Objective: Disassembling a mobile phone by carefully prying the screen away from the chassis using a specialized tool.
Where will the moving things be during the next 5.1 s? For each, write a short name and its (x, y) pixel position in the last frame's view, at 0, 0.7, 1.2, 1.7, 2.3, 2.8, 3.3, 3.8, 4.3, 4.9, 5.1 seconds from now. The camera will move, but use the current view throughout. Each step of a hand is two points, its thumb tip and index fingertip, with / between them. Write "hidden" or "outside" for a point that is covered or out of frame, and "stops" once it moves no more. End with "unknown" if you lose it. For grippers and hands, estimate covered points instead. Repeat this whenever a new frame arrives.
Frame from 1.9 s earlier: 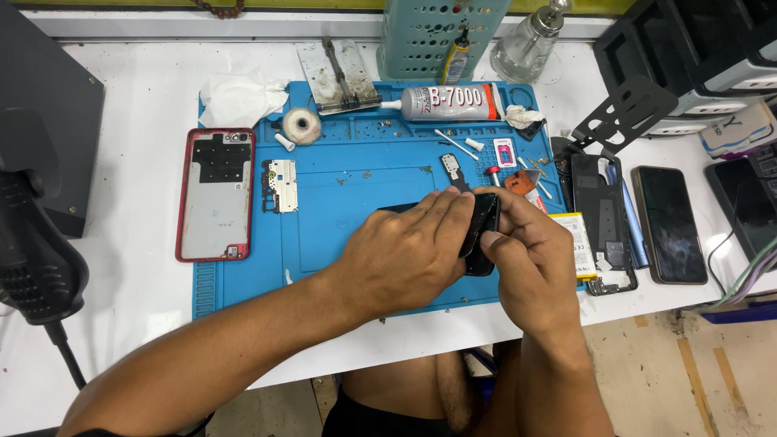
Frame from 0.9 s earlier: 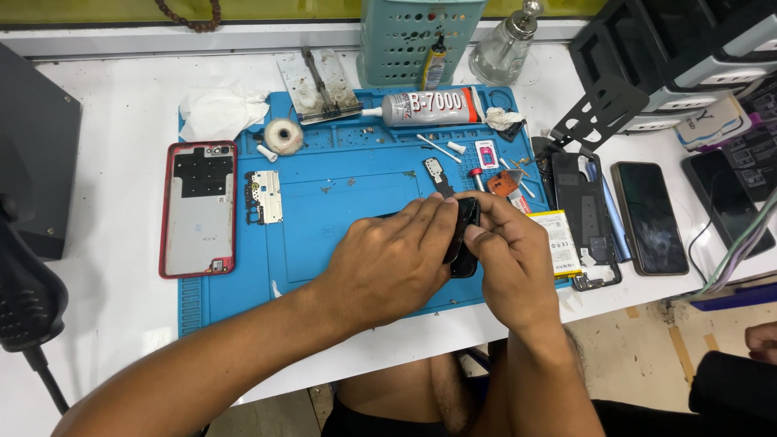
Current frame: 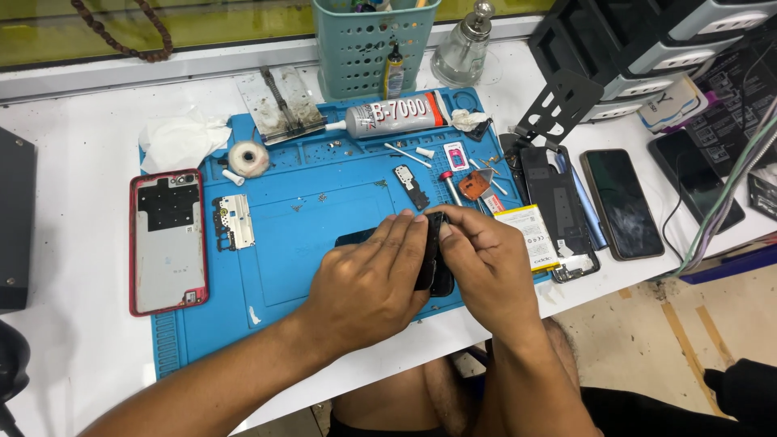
phone screen panel: (410, 252) (409, 254) (406, 259) (399, 255) (402, 248) (373, 221) (366, 215) (368, 216) (384, 231) (345, 244) (334, 247)
black and grey phone chassis: (415, 262) (414, 267) (409, 270) (399, 267) (410, 263) (403, 230) (396, 232) (399, 230) (417, 233) (408, 242) (415, 244)
left hand: (442, 271)/(427, 219) (421, 263)/(411, 208) (422, 264)/(416, 215) (414, 260)/(420, 211) (415, 254)/(418, 200) (385, 225)/(400, 179) (390, 219)/(390, 173) (389, 222)/(390, 172) (387, 294)/(400, 174) (377, 300)/(369, 214) (348, 295)/(360, 218)
right hand: (446, 229)/(418, 208) (435, 226)/(412, 225) (430, 233)/(408, 222) (432, 237)/(410, 222) (439, 234)/(419, 221) (398, 312)/(421, 187) (357, 283)/(395, 183) (366, 293)/(404, 203) (403, 292)/(412, 196) (424, 304)/(409, 214) (426, 308)/(412, 220)

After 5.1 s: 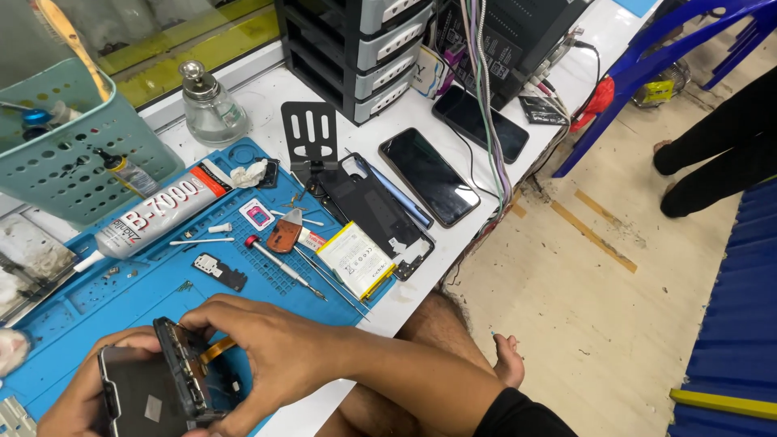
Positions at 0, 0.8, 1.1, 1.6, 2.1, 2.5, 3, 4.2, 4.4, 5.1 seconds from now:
phone screen panel: (138, 395) outside outside outside outside outside outside outside outside outside
black and grey phone chassis: (182, 370) (197, 373) (199, 366) (209, 351) (225, 314) (229, 305) (190, 361) (204, 366) (204, 357) (221, 340)
left hand: (184, 432)/(161, 344) outside/(122, 392) outside/(112, 391) outside/(72, 398) outside/(13, 373) outside/(24, 342) (52, 405)/(58, 367) outside/(66, 359) outside/(88, 354) (20, 391)/(120, 355)
right hand: (214, 436)/(179, 339) (199, 436)/(163, 364) outside/(166, 350) (201, 420)/(179, 327) (214, 374)/(201, 282) (215, 360)/(209, 271) (172, 426)/(160, 322) (190, 434)/(164, 334) (197, 427)/(168, 323) (220, 398)/(178, 312)

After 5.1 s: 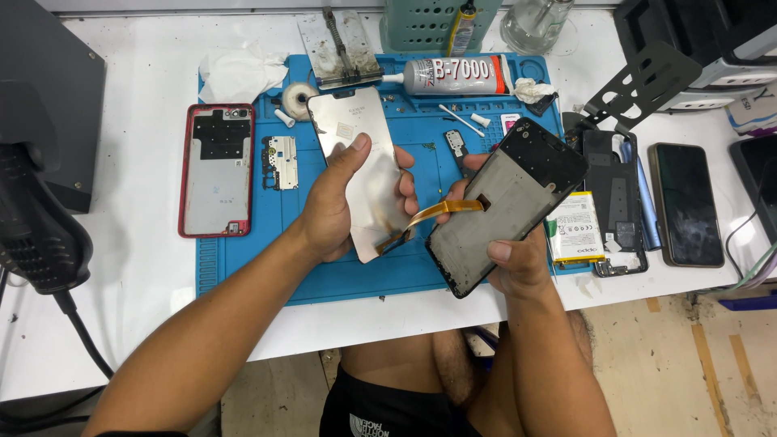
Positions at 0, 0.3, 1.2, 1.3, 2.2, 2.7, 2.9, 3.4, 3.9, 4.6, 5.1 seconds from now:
phone screen panel: (362, 172) (333, 146) (256, 98) (227, 86) (250, 35) (249, 57) (249, 56) (258, 76) stops
black and grey phone chassis: (506, 206) (506, 202) (546, 183) (539, 185) (517, 191) (514, 192) (515, 190) (504, 189) (451, 146) (415, 118) (407, 120)
left hand: (363, 137)/(412, 162) (332, 113)/(393, 134) (247, 78)/(287, 62) (227, 76)/(245, 65) (276, 82)/(238, 53) (279, 84)/(243, 68) (276, 81)/(239, 70) (459, 210)/(451, 187) (406, 165)/(413, 169) (379, 133)/(387, 132) (378, 141)/(378, 138)
right hand: (492, 248)/(470, 161) (489, 244)/(472, 157) (537, 196)/(522, 145) (529, 198)/(514, 149) (505, 204)/(493, 154) (506, 204)/(490, 153) (505, 203)/(491, 153) (506, 215)/(488, 158) (485, 311)/(486, 294) (505, 319)/(493, 316) (679, 356)/(669, 361)

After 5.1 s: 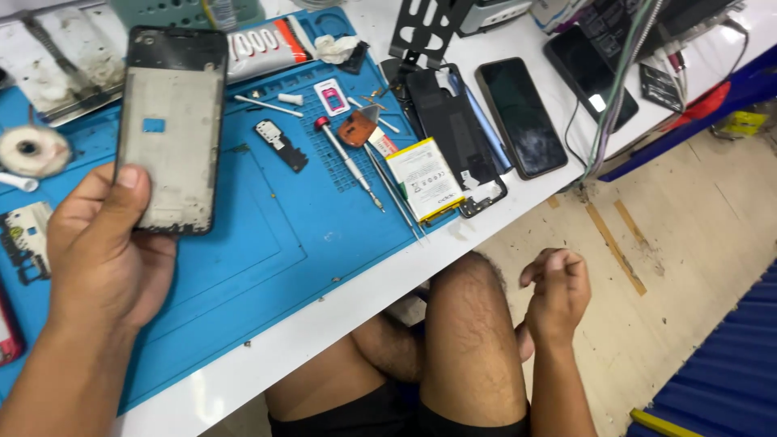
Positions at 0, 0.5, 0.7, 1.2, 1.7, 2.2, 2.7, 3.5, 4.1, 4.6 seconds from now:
black and grey phone chassis: (170, 131) (174, 141) (172, 137) (167, 131) (162, 135) (208, 140) (236, 149) (200, 225) (220, 237) (231, 251)
left hand: (136, 171)/(145, 165) (139, 177)/(148, 167) (137, 168)/(145, 163) (138, 162)/(138, 119) (129, 172)/(130, 137) (195, 204)/(187, 183) (263, 238)/(239, 199) (133, 212)/(227, 172) (181, 226)/(250, 190) (196, 226)/(267, 194)
right hand: (555, 259)/(549, 267) (589, 165)/(587, 157) (583, 156)/(583, 147) (576, 169)/(582, 160) (578, 182)/(588, 161) (669, 208)/(674, 222) (322, 210)/(320, 181) (290, 251)/(282, 235) (279, 223)/(277, 224) (289, 228)/(290, 247)

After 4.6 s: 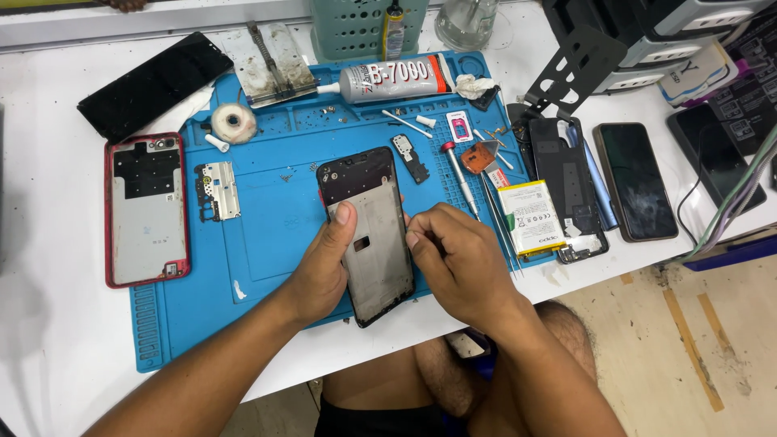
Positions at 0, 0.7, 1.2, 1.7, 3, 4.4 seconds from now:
black and grey phone chassis: (367, 235) (368, 241) (367, 243) (363, 236) (334, 220) (397, 245)
left hand: (354, 207)/(402, 196) (360, 212)/(399, 193) (375, 227)/(401, 193) (346, 213)/(388, 185) (318, 234)/(361, 173) (415, 306)/(401, 193)
right hand: (414, 229)/(410, 245) (425, 228)/(423, 242) (439, 223)/(434, 235) (464, 232)/(464, 274) (599, 303)/(603, 298) (494, 239)/(510, 235)

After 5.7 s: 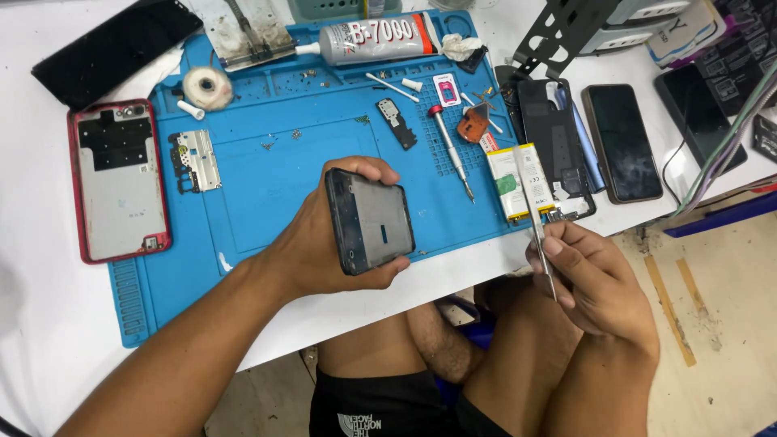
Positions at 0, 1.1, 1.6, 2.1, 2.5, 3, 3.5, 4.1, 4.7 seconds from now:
metal tweezers: (535, 222) (502, 248) (580, 221) (547, 210) (540, 256) (531, 283) (476, 278) (468, 277) (465, 269)
right hand: (551, 241)/(541, 254) (505, 240)/(489, 219) (562, 222)/(584, 206) (506, 216)/(514, 211) (494, 250)/(495, 237) (472, 269)/(467, 262) (435, 286)/(437, 269) (431, 283)/(439, 291) (438, 273)/(447, 280)

